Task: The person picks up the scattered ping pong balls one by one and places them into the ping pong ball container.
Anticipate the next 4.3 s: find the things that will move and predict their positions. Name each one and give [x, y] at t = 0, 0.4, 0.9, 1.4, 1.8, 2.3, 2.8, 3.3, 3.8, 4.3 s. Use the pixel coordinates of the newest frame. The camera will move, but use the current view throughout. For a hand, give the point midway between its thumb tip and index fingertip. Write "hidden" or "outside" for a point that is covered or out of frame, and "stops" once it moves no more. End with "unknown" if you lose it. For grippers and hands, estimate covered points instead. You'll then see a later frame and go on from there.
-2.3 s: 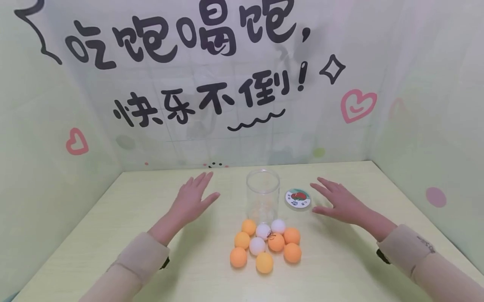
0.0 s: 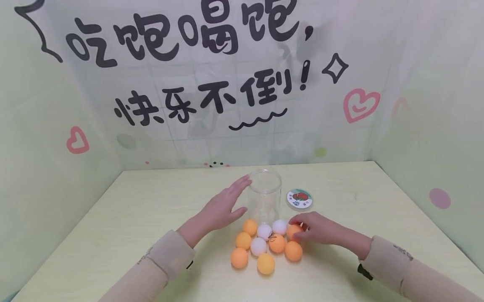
orange ping pong ball: [295, 232] [299, 221] [303, 189] [288, 172] [274, 176] [269, 178] [264, 201] stops
left hand: [242, 194] [241, 194] [241, 194] [242, 195] [243, 194] [242, 194] [247, 188] [249, 186] [252, 187] [254, 185]
right hand: [283, 233] [287, 222] [291, 191] [277, 173] [263, 177] [257, 179] [257, 179] [268, 175] [288, 196] [288, 243]

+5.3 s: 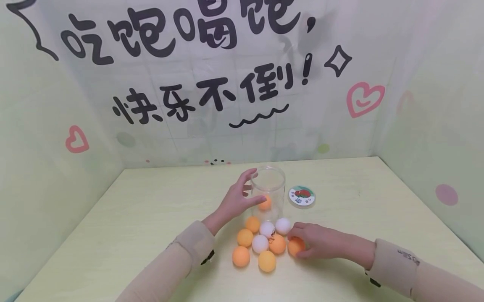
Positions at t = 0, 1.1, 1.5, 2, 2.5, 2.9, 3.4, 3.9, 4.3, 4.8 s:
orange ping pong ball: [296, 247] [299, 203] [296, 183] [284, 170] [277, 172] [275, 176] [272, 206] stops
white ping pong ball: [283, 226] [283, 226] [283, 226] [283, 226] [283, 226] [283, 226] [283, 226] [283, 226] [291, 233] [292, 235]
right hand: [284, 250] [289, 208] [286, 189] [275, 173] [269, 174] [268, 176] [271, 178] [280, 215] [284, 234] [285, 239]

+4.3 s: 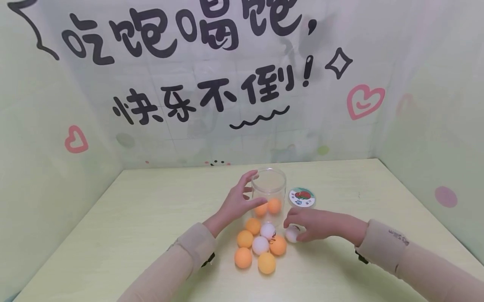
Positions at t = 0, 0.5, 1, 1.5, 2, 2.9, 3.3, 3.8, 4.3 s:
white ping pong ball: [293, 234] [295, 236] [296, 234] [298, 223] [300, 209] [297, 183] [288, 176] [280, 172] [272, 177]
right hand: [285, 236] [285, 240] [285, 237] [288, 225] [290, 213] [285, 189] [278, 180] [271, 174] [263, 180]

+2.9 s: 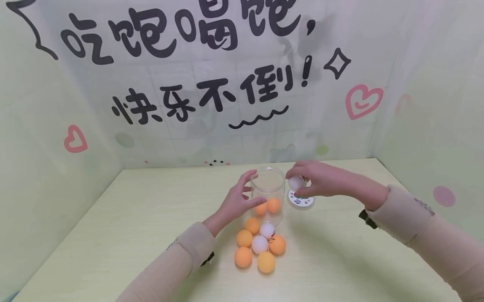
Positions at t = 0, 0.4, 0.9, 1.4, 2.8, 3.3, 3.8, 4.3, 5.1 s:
white ping pong ball: [296, 182] [287, 175] [279, 171] [271, 177] [268, 200] stops
orange ping pong ball with black markings: [277, 245] [277, 245] [277, 245] [277, 245] [278, 246] [283, 247] [285, 249] [287, 243] [290, 212]
right hand: [284, 189] [278, 179] [270, 173] [262, 180] [268, 239] [274, 249] [275, 251] [278, 245] [282, 215]

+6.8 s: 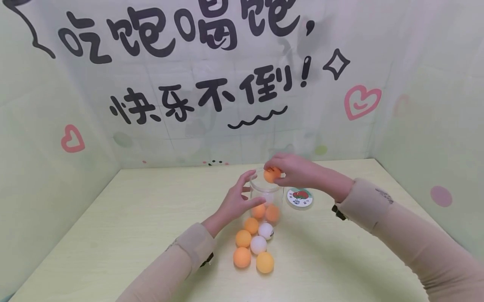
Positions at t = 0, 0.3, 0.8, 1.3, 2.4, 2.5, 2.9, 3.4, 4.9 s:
orange ping pong ball with black markings: [272, 174] [269, 175] [265, 209] stops
yellow-orange ping pong ball: [265, 263] [265, 263] [265, 263] [265, 263] [271, 268] [272, 268] [275, 269] [281, 250] [290, 198]
right hand: [264, 176] [261, 176] [260, 177] [257, 203] [261, 269] [262, 270] [266, 271] [271, 253] [279, 203]

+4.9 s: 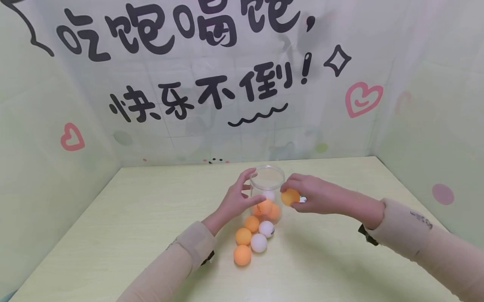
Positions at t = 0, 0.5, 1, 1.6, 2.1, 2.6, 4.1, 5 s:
yellow-orange ping pong ball: [290, 196] [285, 184] [276, 174] [270, 172] [273, 193] stops
white ping pong ball: [259, 243] [259, 243] [259, 243] [259, 243] [259, 243] [259, 243] [271, 254] [275, 249]
right hand: [279, 201] [274, 188] [266, 177] [261, 175] [262, 176] [256, 205] [264, 255] [267, 252]

